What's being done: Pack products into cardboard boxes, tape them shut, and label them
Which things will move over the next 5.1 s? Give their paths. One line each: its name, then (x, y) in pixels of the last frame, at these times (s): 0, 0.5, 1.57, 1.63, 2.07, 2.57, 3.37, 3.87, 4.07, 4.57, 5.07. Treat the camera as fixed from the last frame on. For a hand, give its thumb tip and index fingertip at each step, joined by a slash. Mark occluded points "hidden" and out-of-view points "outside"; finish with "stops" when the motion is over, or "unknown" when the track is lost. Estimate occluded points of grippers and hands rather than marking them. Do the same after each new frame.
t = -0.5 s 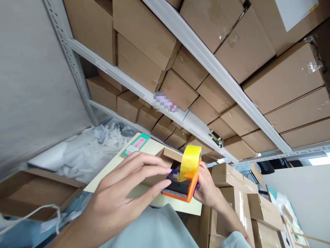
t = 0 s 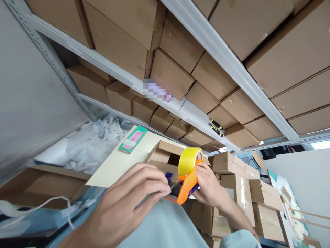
orange and blue tape dispenser: (188, 176) (196, 189) (191, 162) (191, 164) (188, 166) stops
right hand: (188, 184)/(184, 185) (199, 203)/(201, 200) (195, 169)/(198, 170) (195, 169)/(197, 171) (192, 171)/(194, 174) stops

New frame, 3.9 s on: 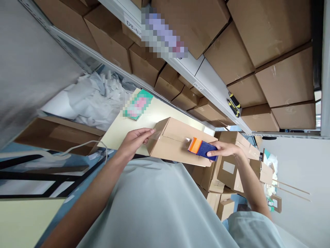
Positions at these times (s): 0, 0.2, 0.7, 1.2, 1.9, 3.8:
orange and blue tape dispenser: (203, 149) (203, 149) (203, 149) (203, 148) (203, 148) (227, 159)
left hand: (158, 131)/(155, 133) (159, 133)/(152, 139) (154, 130)/(151, 131) (152, 131)/(148, 133) (152, 126)/(147, 135) (168, 132)/(164, 131)
right hand: (207, 157)/(207, 156) (207, 157)/(207, 156) (207, 157)/(207, 156) (207, 157)/(207, 156) (207, 156)/(206, 156) (232, 167)/(231, 171)

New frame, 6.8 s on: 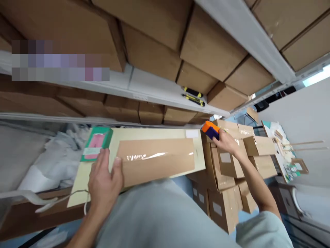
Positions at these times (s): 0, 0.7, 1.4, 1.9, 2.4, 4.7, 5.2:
orange and blue tape dispenser: (211, 131) (163, 87) (167, 88) stops
long cardboard shipping box: (156, 160) (160, 160) (160, 156) (160, 155) (157, 157) (152, 154) (149, 158)
left hand: (121, 159)/(109, 144) (166, 111)/(166, 102) (191, 153)/(190, 140) (189, 144)/(186, 135) (192, 143)/(188, 135) (119, 154)/(121, 149) unknown
right hand: (214, 137)/(216, 135) (167, 92)/(167, 89) (198, 146)/(192, 150) (196, 147)/(192, 152) (194, 149)/(191, 152) (183, 152)/(180, 147) (181, 144)/(175, 146)

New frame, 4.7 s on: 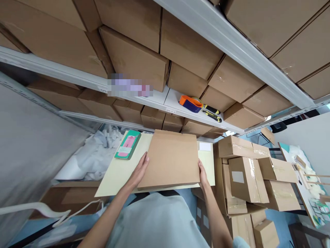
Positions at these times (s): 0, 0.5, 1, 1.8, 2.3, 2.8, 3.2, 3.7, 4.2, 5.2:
long cardboard shipping box: (172, 161) (168, 164) (175, 162) (171, 157) (178, 155) (175, 157) (118, 239) hidden hidden hidden
right hand: (198, 163)/(195, 158) (197, 156)/(190, 157) unknown

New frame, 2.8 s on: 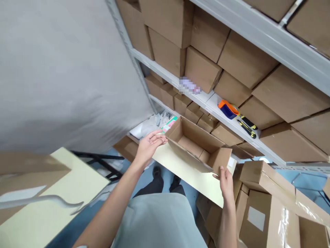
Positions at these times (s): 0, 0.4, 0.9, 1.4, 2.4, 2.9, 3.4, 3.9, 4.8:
long cardboard shipping box: (196, 146) (146, 170) outside outside outside stops
small bubble wrap scrap: hidden hidden hidden hidden hidden outside (3, 215) (0, 222) (0, 222)
left hand: (167, 139)/(162, 132) (44, 191)/(45, 176) unknown
right hand: (221, 164)/(216, 169) (183, 169)/(185, 168) (30, 211)/(60, 197) outside/(23, 204) outside outside outside outside unknown

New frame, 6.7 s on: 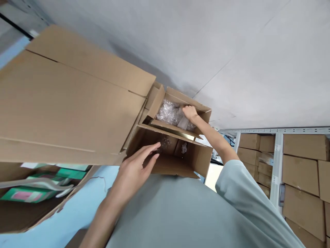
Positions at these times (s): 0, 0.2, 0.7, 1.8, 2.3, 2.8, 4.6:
long cardboard shipping box: (170, 153) (170, 153) (170, 153) (172, 170) (236, 236) outside (259, 224)
crumpled bubble wrap piece: (180, 112) (183, 112) (177, 166) (200, 201) stops
left hand: (157, 156)/(160, 145) (160, 155)/(160, 139) (180, 164)/(182, 162) (135, 150)/(128, 131) (209, 190)/(210, 175) (246, 228)/(247, 217) unknown
right hand: (187, 109)/(185, 110) (190, 113)/(190, 110) (183, 166)/(183, 163) (216, 193)/(214, 198) outside outside (268, 205)/(273, 198)

